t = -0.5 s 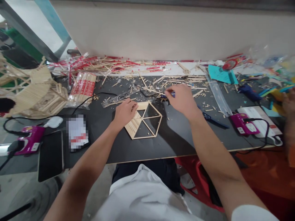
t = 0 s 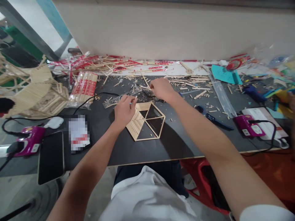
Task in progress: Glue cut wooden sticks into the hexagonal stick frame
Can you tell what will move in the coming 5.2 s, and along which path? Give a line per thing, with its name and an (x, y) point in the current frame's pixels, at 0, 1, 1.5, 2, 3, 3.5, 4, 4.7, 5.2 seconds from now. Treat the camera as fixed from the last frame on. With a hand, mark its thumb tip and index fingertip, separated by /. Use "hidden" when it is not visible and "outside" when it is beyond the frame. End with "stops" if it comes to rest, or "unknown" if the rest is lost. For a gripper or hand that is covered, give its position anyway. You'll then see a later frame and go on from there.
blue hot glue gun: (175, 96) (178, 96) (180, 93) (161, 101) (158, 103) stops
right hand: (152, 90)/(149, 91) (176, 104)/(182, 100) (173, 102)/(180, 97) (164, 110)/(164, 106) (160, 110)/(161, 108) stops

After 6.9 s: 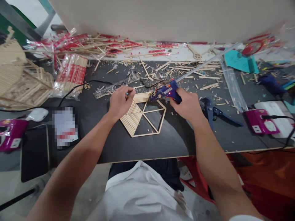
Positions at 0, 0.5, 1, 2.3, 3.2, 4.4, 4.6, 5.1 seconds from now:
blue hot glue gun: (170, 91) (170, 91) (177, 87) (186, 88) stops
short cut wooden stick: (134, 90) (134, 90) (134, 90) (142, 100) stops
left hand: (133, 92)/(133, 94) (133, 92)/(133, 94) (133, 92)/(134, 94) (141, 100)/(141, 101) (134, 97)/(136, 99) (134, 100)/(135, 98) (133, 99)/(134, 97) (137, 102)/(135, 99)
right hand: (171, 100)/(170, 94) (172, 100)/(170, 93) (172, 97)/(177, 92) (144, 99)/(143, 100) (146, 101)/(145, 104) stops

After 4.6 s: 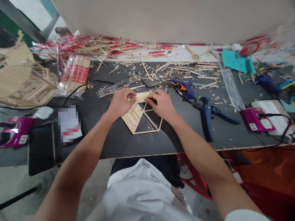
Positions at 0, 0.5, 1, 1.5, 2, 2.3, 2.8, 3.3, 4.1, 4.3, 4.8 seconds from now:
thin wooden stick piece: hidden hidden hidden hidden (121, 101) (123, 101) (123, 100) (137, 100) (141, 102) stops
left hand: (134, 98)/(135, 96) (138, 101)/(136, 98) (133, 99)/(135, 97) (127, 93)/(128, 91) (112, 84)/(114, 83) (123, 100)/(119, 102) (119, 102)/(119, 104) (131, 98)/(133, 98) (132, 97)/(132, 97) (136, 100)/(134, 100) (138, 102)/(133, 99)
right hand: (146, 99)/(146, 101) (146, 100)/(147, 101) (150, 98)/(149, 99) (148, 100)/(148, 101) (158, 93)/(164, 98) (160, 92)/(165, 98) (159, 93)/(165, 97) (147, 100)/(149, 98) (147, 103)/(147, 104) stops

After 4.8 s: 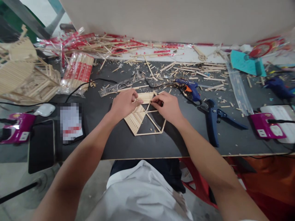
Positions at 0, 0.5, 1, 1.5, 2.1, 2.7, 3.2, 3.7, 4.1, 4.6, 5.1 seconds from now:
left hand: (141, 102)/(136, 99) (140, 102)/(136, 99) (138, 99)/(136, 99) (142, 103)/(136, 100) (141, 102)/(136, 101) (145, 103)/(143, 105) stops

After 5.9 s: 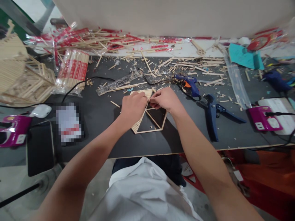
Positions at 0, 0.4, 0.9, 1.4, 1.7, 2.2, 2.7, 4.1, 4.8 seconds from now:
right hand: (150, 102)/(150, 103) (149, 102)/(150, 103) (149, 102)/(150, 103) (149, 101)/(149, 104) (150, 101)/(151, 103) (148, 99)/(151, 98) (146, 98)/(148, 96) stops

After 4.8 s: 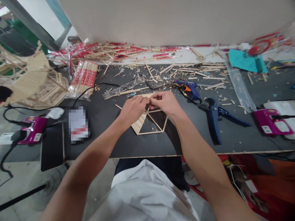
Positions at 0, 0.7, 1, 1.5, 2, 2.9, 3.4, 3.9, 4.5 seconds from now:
dark blue cutting pliers: (217, 114) (217, 114) (217, 114) (217, 114) (217, 114) (194, 110) (170, 102) (158, 101) (157, 102)
thin wooden stick piece: (149, 99) (147, 96) (148, 95) (144, 88) (144, 88) (145, 88) (146, 87) (150, 93) (153, 94)
left hand: (141, 103)/(144, 103) (139, 97)/(144, 98) (140, 96)/(144, 98) (142, 94)/(143, 93) (143, 94)/(144, 95) (143, 93)/(142, 94) (145, 94)/(144, 94) (147, 97)/(147, 96) (148, 99)/(147, 97)
right hand: (147, 102)/(149, 101) (148, 96)/(147, 95) (148, 94)/(147, 95) (178, 94)/(184, 82) (206, 126)/(228, 111) (199, 122)/(196, 125) (173, 107)/(172, 115) (164, 108)/(159, 112) (161, 109)/(158, 112)

